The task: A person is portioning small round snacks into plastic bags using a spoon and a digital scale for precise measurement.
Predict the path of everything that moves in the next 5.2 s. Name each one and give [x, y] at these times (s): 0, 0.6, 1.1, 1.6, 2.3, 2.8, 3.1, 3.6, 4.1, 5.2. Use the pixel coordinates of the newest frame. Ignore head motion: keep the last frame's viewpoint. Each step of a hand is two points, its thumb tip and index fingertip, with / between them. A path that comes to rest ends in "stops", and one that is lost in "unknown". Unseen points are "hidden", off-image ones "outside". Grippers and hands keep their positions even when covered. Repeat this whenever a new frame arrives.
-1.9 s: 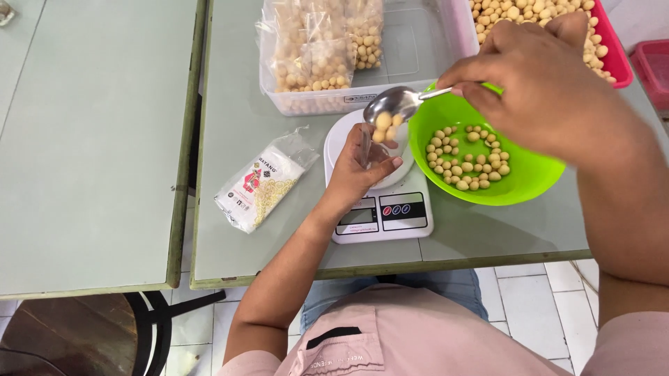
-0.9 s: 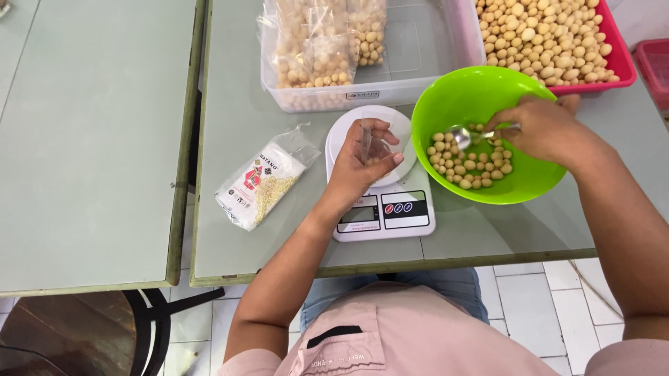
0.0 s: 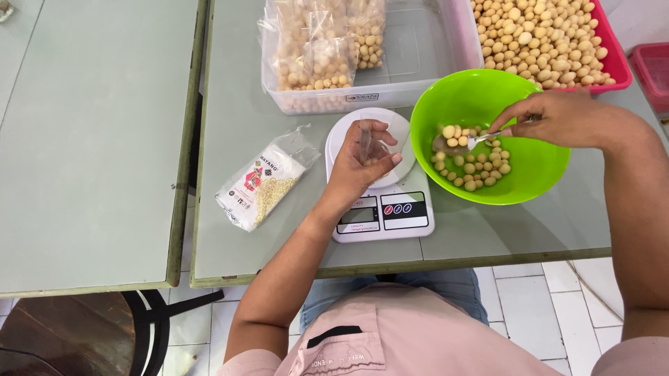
metal spoon: [477, 140] [480, 137] [502, 136] [505, 133] [451, 70] [505, 126] [477, 140] [477, 132] [454, 101] [467, 132]
small clear plastic snack bag: [373, 149] [375, 150] [375, 149] [375, 149] [375, 151] [376, 152] [376, 152] [376, 151] [386, 157] [383, 157]
left hand: [398, 157]/[384, 130] [398, 157]/[385, 130] [399, 157]/[385, 130] [399, 158]/[386, 131] [399, 159]/[386, 131] [400, 160]/[387, 132] [401, 160]/[388, 132] [400, 160]/[389, 133] [407, 167]/[397, 141] [404, 163]/[393, 136]
right hand: [507, 130]/[491, 135] [509, 125]/[500, 132] [535, 124]/[528, 133] [543, 122]/[526, 125] [507, 55]/[478, 48] [545, 112]/[524, 124] [499, 131]/[488, 140] [506, 125]/[494, 129] [499, 85]/[475, 81] [493, 122]/[480, 131]

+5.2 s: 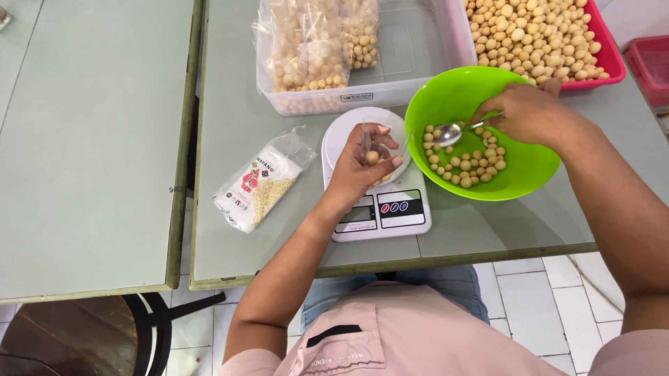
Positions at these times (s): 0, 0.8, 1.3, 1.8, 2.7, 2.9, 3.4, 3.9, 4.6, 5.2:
metal spoon: [462, 129] [473, 136] [473, 129] [446, 88] [475, 142] [476, 146] [456, 113] stops
small clear plastic snack bag: [377, 156] [378, 156] [377, 155] [382, 156] [377, 159] [375, 151] [382, 119] [391, 67] [389, 75] [385, 71]
left hand: [399, 161]/[387, 135] [399, 161]/[388, 135] [399, 161]/[387, 135] [401, 163]/[391, 136] [377, 134]/[389, 136] [372, 126]/[394, 131] [394, 57]/[452, 41] [368, 46]/[366, 52] [369, 74]/[362, 26] [391, 78]/[401, 38]
right hand: [488, 119]/[475, 128] [502, 125]/[484, 129] [502, 119]/[487, 122] [489, 62]/[468, 73] [501, 128]/[489, 140] [503, 130]/[486, 142] [389, 141]/[362, 117] [425, 44]/[393, 51] [408, 102]/[382, 94] [449, 98]/[473, 47]

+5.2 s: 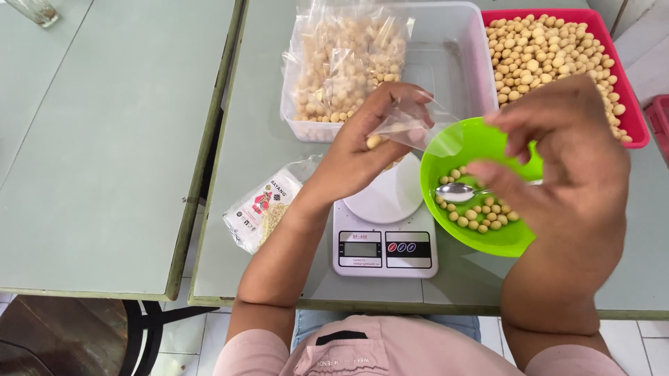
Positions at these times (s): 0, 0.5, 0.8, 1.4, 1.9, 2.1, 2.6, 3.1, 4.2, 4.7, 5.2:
metal spoon: [478, 191] [478, 191] [478, 191] [501, 173] [497, 174] [485, 186] [488, 187] [483, 157] [498, 181] [491, 188] [554, 206]
small clear plastic snack bag: [408, 131] [418, 142] [422, 146] [387, 193] [392, 198] [394, 198] [394, 200] [399, 203] [373, 186] [389, 143] [415, 146]
left hand: [413, 137]/[427, 103] [433, 168]/[435, 113] [421, 170]/[430, 119] [398, 209]/[395, 178] [406, 217]/[404, 185] [407, 218]/[407, 185] [407, 219]/[406, 186] [411, 226]/[415, 199] [367, 174]/[384, 174] [354, 129]/[380, 137] [377, 130]/[423, 133]
right hand: [470, 167]/[498, 124] [469, 168]/[470, 151] [527, 136]/[529, 116] [544, 166]/[522, 167] [532, 167]/[515, 172] [512, 178]/[495, 183] [525, 180]/[508, 183] [539, 139]/[511, 134] [534, 182]/[523, 178] [524, 185]/[518, 191] [412, 188]/[401, 164]

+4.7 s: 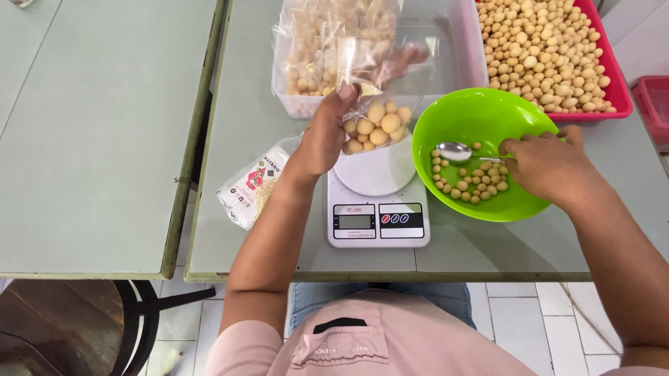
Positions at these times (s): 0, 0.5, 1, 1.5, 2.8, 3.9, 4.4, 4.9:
metal spoon: [479, 157] [455, 124] stops
small clear plastic snack bag: [378, 107] [403, 98] [419, 70] [412, 55] [407, 89] [403, 89] [408, 93] [414, 104]
left hand: [344, 92]/[370, 102] [366, 82]/[411, 88] [388, 62]/[402, 51] [403, 73]/[389, 54] [404, 73]/[404, 70] [396, 71]/[394, 38] [381, 71]/[396, 55] [383, 93]/[406, 78]
right hand: [510, 152]/[504, 159] [401, 138]/[390, 117] [398, 131]/[421, 48] [405, 100]/[402, 75] [439, 70]/[415, 74] [429, 77]/[412, 67] [448, 72]/[427, 72] [457, 126]/[439, 68]

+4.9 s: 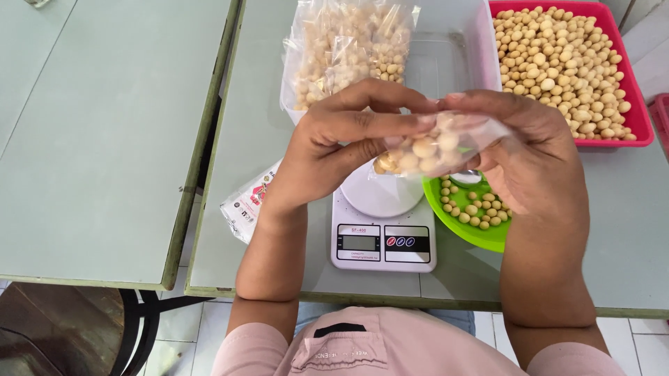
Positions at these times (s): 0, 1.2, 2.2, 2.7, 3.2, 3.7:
small clear plastic snack bag: [431, 144] [429, 123] [435, 154] [439, 135] [439, 101] [452, 128]
left hand: [399, 136]/[425, 125] [417, 149]/[415, 105] [412, 161]/[425, 126] [418, 157]/[420, 124] [421, 130]/[423, 121] [432, 131]/[422, 147]
right hand: [475, 164]/[459, 104] [435, 155]/[459, 87] [461, 165]/[448, 124] [453, 156]/[442, 138] [459, 157]/[488, 53] [499, 119]/[485, 99]

